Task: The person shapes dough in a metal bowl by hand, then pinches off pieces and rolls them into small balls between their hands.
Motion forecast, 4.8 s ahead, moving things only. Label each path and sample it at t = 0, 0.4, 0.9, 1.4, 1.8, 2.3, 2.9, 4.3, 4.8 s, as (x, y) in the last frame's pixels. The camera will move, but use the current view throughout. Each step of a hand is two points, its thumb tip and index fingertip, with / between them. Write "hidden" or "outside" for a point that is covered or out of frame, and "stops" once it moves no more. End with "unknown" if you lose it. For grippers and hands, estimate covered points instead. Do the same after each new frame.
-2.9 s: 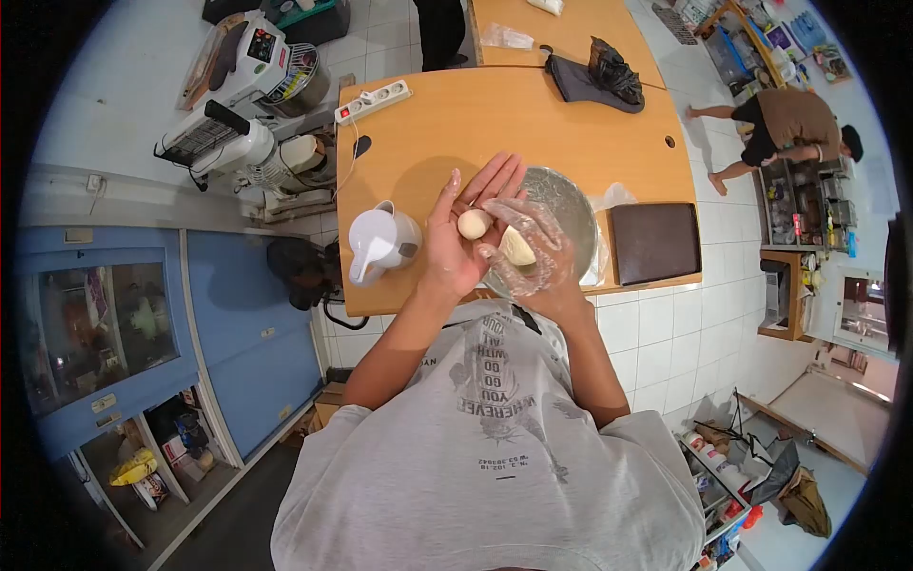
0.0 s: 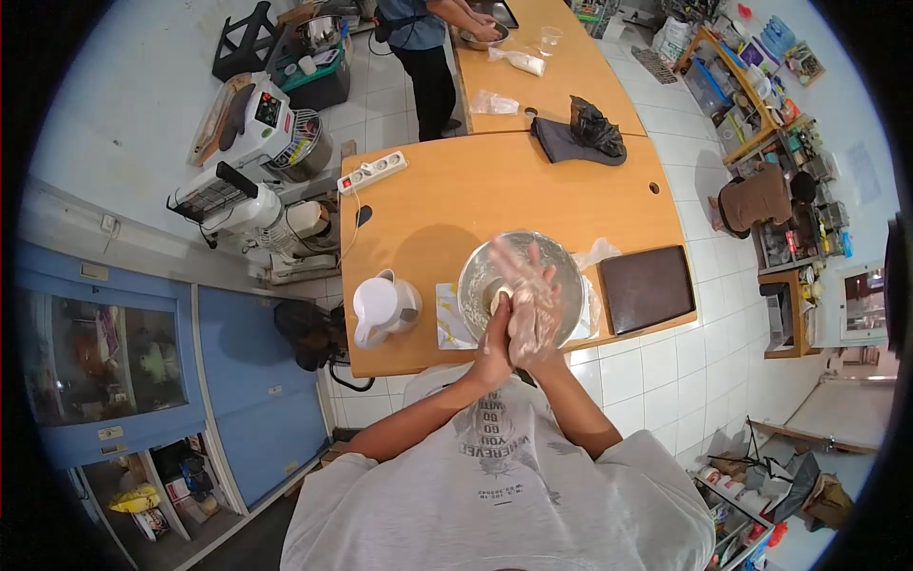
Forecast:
left hand: (471, 292)/(508, 256) (486, 278)/(519, 266) (455, 257)/(486, 232) (465, 259)/(501, 246) (477, 268)/(503, 251) (471, 265)/(506, 250) (467, 272)/(510, 248) (460, 264)/(498, 237) (453, 254)/(482, 224)
right hand: (506, 287)/(526, 256) (508, 273)/(501, 238) (476, 284)/(463, 252) (477, 274)/(471, 243) (461, 301)/(451, 266) (500, 254)/(508, 222) (457, 308)/(445, 268) (486, 271)/(492, 233) (448, 314)/(436, 274)

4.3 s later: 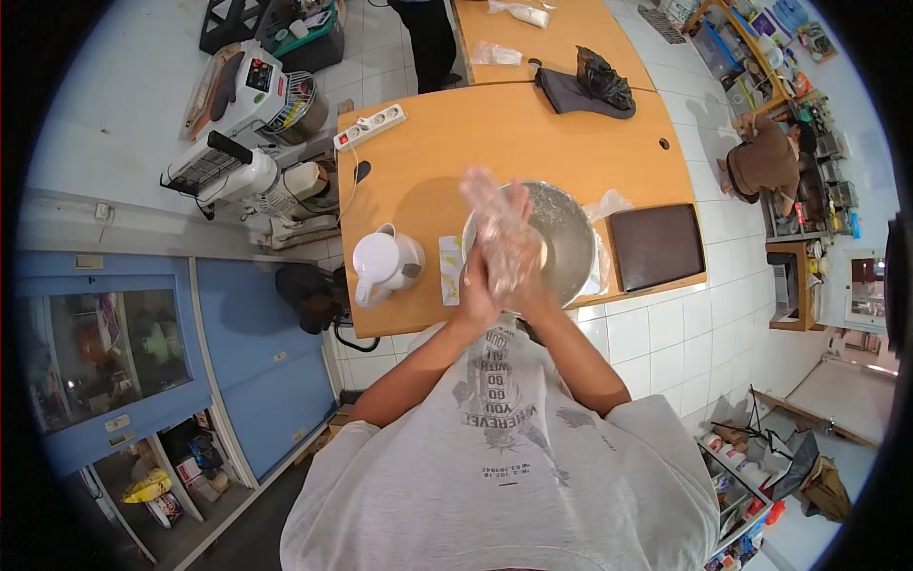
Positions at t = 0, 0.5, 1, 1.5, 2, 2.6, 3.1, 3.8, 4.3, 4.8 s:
left hand: (464, 212)/(505, 183) (456, 201)/(487, 170) (455, 201)/(508, 176) (454, 199)/(505, 177) (469, 210)/(516, 192) (470, 205)/(502, 189) (502, 210)/(534, 197) (498, 211)/(523, 199) (499, 210)/(531, 186) (513, 217)/(535, 200)
right hand: (492, 219)/(498, 178) (452, 266)/(438, 223) (483, 232)/(475, 186) (470, 223)/(485, 177) (486, 220)/(493, 191) (478, 222)/(479, 178) (500, 237)/(498, 204) (508, 225)/(497, 195) (508, 241)/(488, 207) (504, 231)/(497, 198)

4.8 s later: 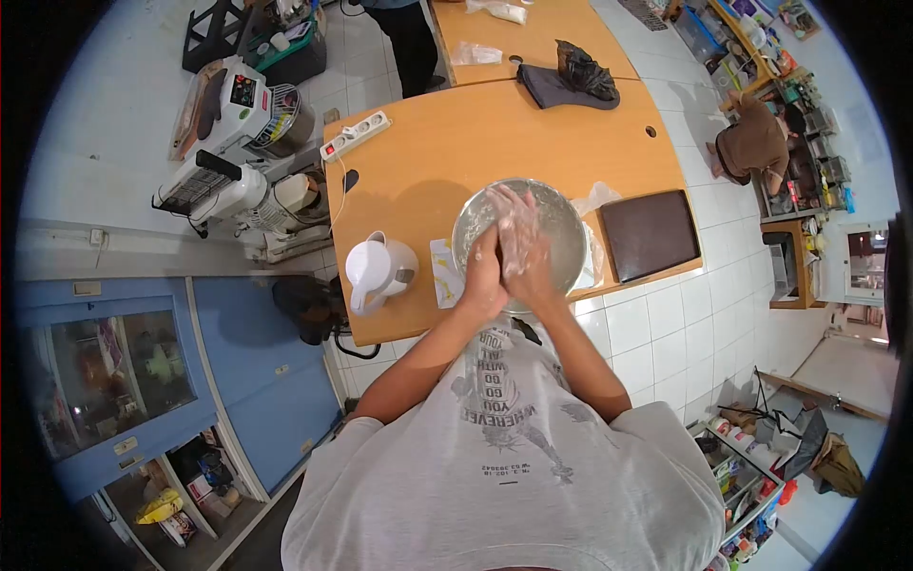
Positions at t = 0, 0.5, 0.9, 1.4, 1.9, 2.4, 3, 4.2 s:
small dough ball: hidden hidden (514, 244) (491, 242) (492, 237) (482, 236) hidden (469, 238)
left hand: (499, 216)/(521, 198) (491, 212)/(526, 194) (495, 215)/(522, 207) (477, 199)/(513, 182) (453, 195)/(505, 176) (460, 195)/(506, 179) (468, 214)/(501, 193) (450, 196)/(492, 178)
right hand: (490, 232)/(481, 199) (492, 246)/(489, 217) (516, 213)/(500, 186) (558, 214)/(539, 188) (486, 253)/(489, 220) (551, 202)/(525, 185) (475, 229)/(464, 193) (485, 250)/(483, 211)

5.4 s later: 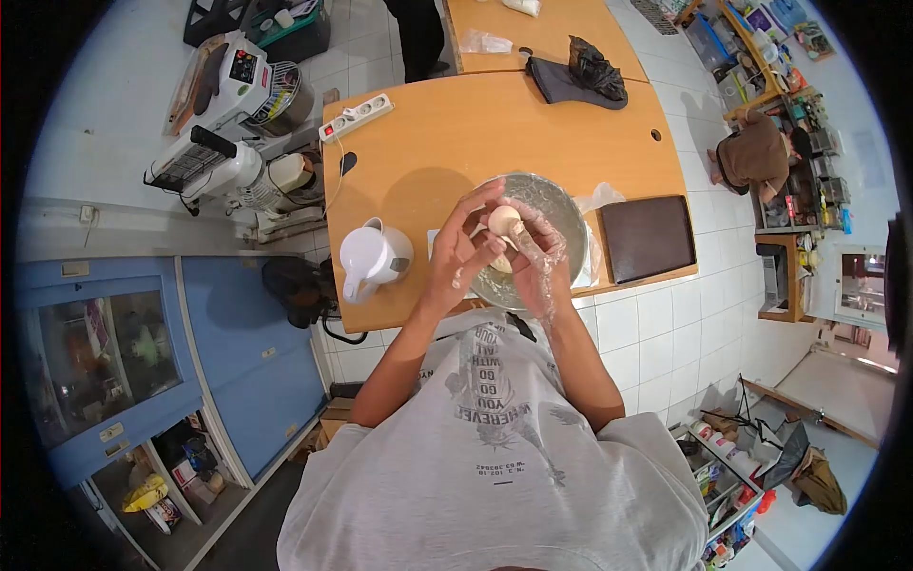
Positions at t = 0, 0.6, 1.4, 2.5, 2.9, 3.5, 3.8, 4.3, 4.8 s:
small dough ball: (504, 220) (490, 222) (489, 229) (491, 213) (488, 211) (489, 220) (482, 210) (485, 213) (485, 220)
left hand: (491, 226)/(497, 184) (484, 228)/(485, 196) (499, 245)/(497, 200) (484, 223)/(478, 199) (465, 210)/(471, 196) (479, 218)/(495, 192) (472, 222)/(475, 199) (470, 211)/(474, 195) (464, 212)/(475, 199)
right hand: (510, 224)/(505, 198) (501, 232)/(498, 208) (505, 234)/(497, 222) (499, 225)/(503, 197) (508, 216)/(508, 197) (508, 215)/(500, 211) (503, 213)/(492, 199) (495, 223)/(498, 199) (500, 217)/(492, 205)

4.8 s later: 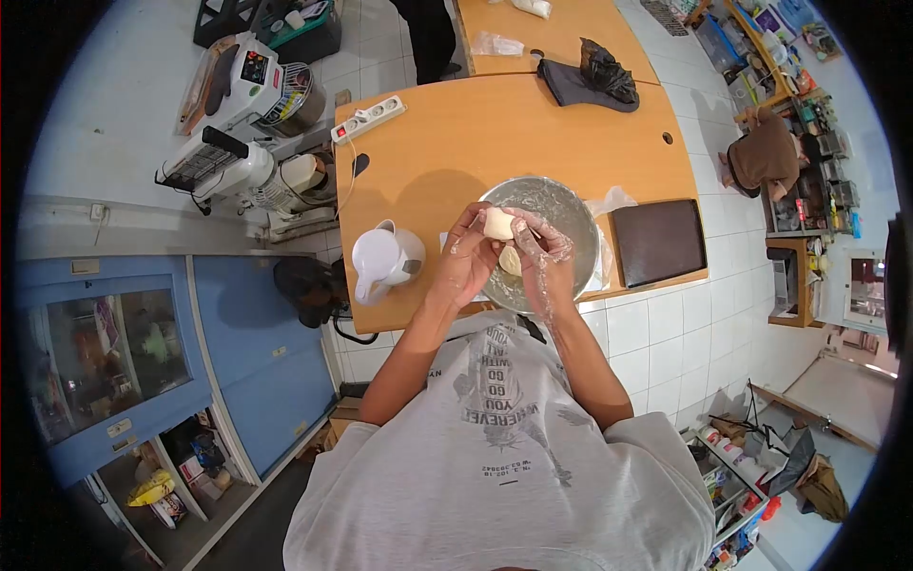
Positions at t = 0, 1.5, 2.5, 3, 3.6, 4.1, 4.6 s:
left hand: (478, 216)/(489, 204) (499, 227)/(503, 214) (488, 225)/(484, 214) (516, 229)/(515, 211) (498, 237)/(497, 219) (502, 248)/(497, 208) (502, 250)/(496, 211)
right hand: (514, 222)/(506, 210) (513, 248)/(517, 213) (507, 237)/(517, 216) (516, 234)/(522, 214) (511, 244)/(518, 214) (514, 247)/(523, 220) (514, 246)/(527, 225)

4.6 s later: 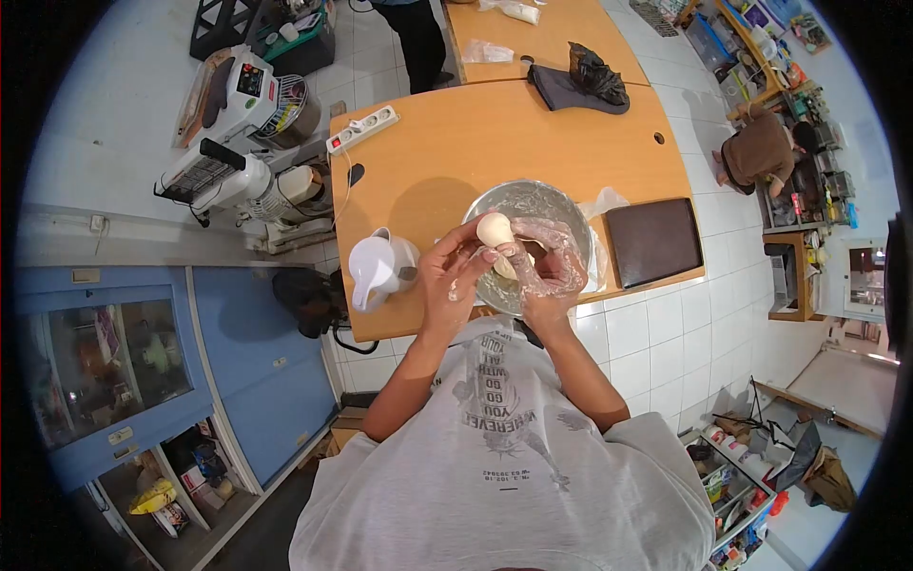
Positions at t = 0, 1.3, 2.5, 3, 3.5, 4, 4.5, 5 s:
small dough ball: (494, 230) (490, 226) (478, 234) (480, 234) (479, 235) (479, 229) (485, 238) (487, 252)
left hand: (491, 249)/(485, 212) (487, 242)/(478, 196) (485, 251)/(474, 212) (488, 250)/(476, 206) (484, 249)/(482, 214) (482, 235)/(486, 210) (489, 247)/(489, 209) (482, 254)/(490, 234)
right hand: (503, 245)/(515, 224) (509, 237)/(513, 219) (498, 247)/(500, 225) (498, 246)/(500, 223) (500, 245)/(499, 225) (500, 243)/(498, 224) (505, 242)/(503, 221) (513, 259)/(507, 243)

